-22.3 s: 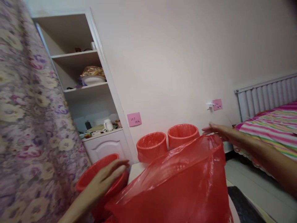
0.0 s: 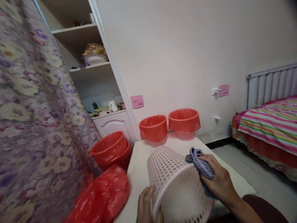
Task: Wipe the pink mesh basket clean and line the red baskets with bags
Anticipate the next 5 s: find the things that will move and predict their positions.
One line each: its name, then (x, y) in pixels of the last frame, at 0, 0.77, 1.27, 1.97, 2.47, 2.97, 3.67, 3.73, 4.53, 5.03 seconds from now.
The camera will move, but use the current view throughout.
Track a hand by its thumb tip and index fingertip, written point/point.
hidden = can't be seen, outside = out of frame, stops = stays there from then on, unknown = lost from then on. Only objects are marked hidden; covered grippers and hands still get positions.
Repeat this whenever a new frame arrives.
pink mesh basket: (176, 186) (173, 190) (172, 188) (170, 186) (170, 187) (170, 189) (172, 188) (172, 188) (171, 191) (169, 191)
grey and purple cleaning cloth: (201, 168) (213, 201) (194, 164) (208, 198) (196, 168) (206, 192) (208, 200) (209, 206) (208, 206) (198, 168)
right hand: (204, 173)/(196, 160) (209, 187)/(208, 179) (200, 172)/(190, 159) (205, 187)/(205, 178) (199, 174)/(193, 160) (203, 183)/(203, 175) (206, 188)/(206, 181) (206, 192)/(206, 184) (205, 192)/(205, 184) (201, 173)/(196, 160)

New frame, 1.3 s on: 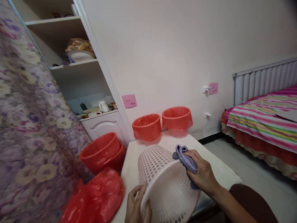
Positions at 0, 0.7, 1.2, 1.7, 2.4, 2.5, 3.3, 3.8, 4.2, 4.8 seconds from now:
grey and purple cleaning cloth: (187, 162) (201, 193) (188, 166) (199, 188) (201, 195) (202, 201) (200, 201) (190, 165) (193, 173) (198, 183)
right hand: (191, 169)/(182, 157) (197, 183)/(197, 174) (191, 171)/(186, 158) (196, 179)/(195, 171) (198, 184)/(199, 177) (199, 188)/(199, 180) (197, 188)/(197, 180) (193, 170)/(188, 157) unknown

